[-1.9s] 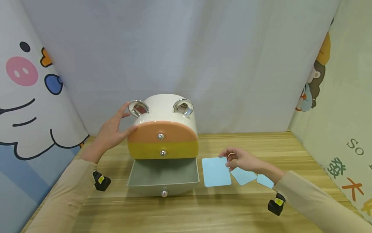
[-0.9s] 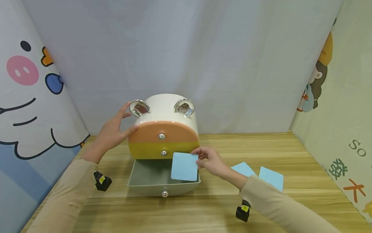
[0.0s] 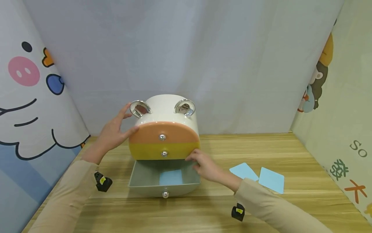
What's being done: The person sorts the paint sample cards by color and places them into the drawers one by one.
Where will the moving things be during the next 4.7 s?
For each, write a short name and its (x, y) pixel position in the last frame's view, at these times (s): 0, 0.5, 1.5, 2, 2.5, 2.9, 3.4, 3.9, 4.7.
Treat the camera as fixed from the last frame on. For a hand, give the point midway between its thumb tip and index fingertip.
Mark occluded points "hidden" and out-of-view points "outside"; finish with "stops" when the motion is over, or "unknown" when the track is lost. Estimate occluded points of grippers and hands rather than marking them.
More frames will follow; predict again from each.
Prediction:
light blue square paint card: (244, 173) (244, 173) (242, 173) (241, 174) (239, 176) (237, 173) (216, 159) (190, 161) (180, 175)
right hand: (188, 161) (212, 154) (237, 168) (238, 172) (239, 166) (236, 162) (218, 148) (194, 149) (182, 163)

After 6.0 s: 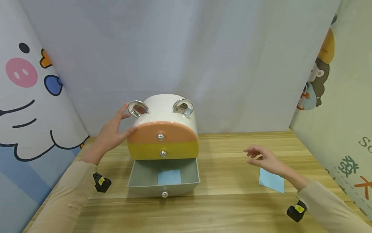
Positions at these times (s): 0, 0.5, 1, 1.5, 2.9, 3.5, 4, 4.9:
light blue square paint card: (271, 180) (271, 180) (272, 180) (272, 181) (244, 176) (211, 166) (186, 164) (168, 177)
right hand: (240, 154) (260, 167) (266, 177) (267, 178) (243, 163) (213, 153) (193, 153) (188, 161)

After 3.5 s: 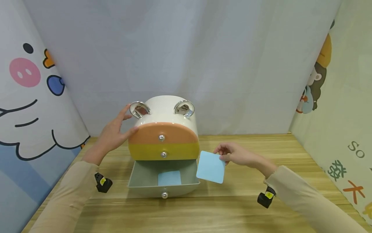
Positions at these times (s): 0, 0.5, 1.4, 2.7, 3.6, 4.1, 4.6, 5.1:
light blue square paint card: (211, 167) (186, 165) (168, 178) (168, 178) (168, 178) (168, 176) (169, 170) hidden
gray-green drawer with silver knob: (164, 187) (164, 187) (164, 187) (164, 187) (164, 187) (164, 185) (165, 178) (165, 170)
right hand: (213, 154) (193, 155) (189, 162) (165, 194) (164, 190) (164, 187) (165, 180) (165, 172)

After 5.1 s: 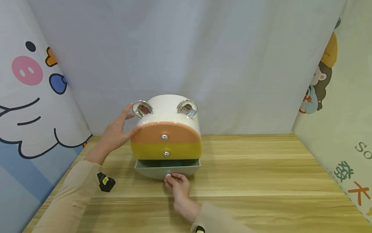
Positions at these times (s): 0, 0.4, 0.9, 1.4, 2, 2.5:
right hand: (167, 172) (167, 167) stops

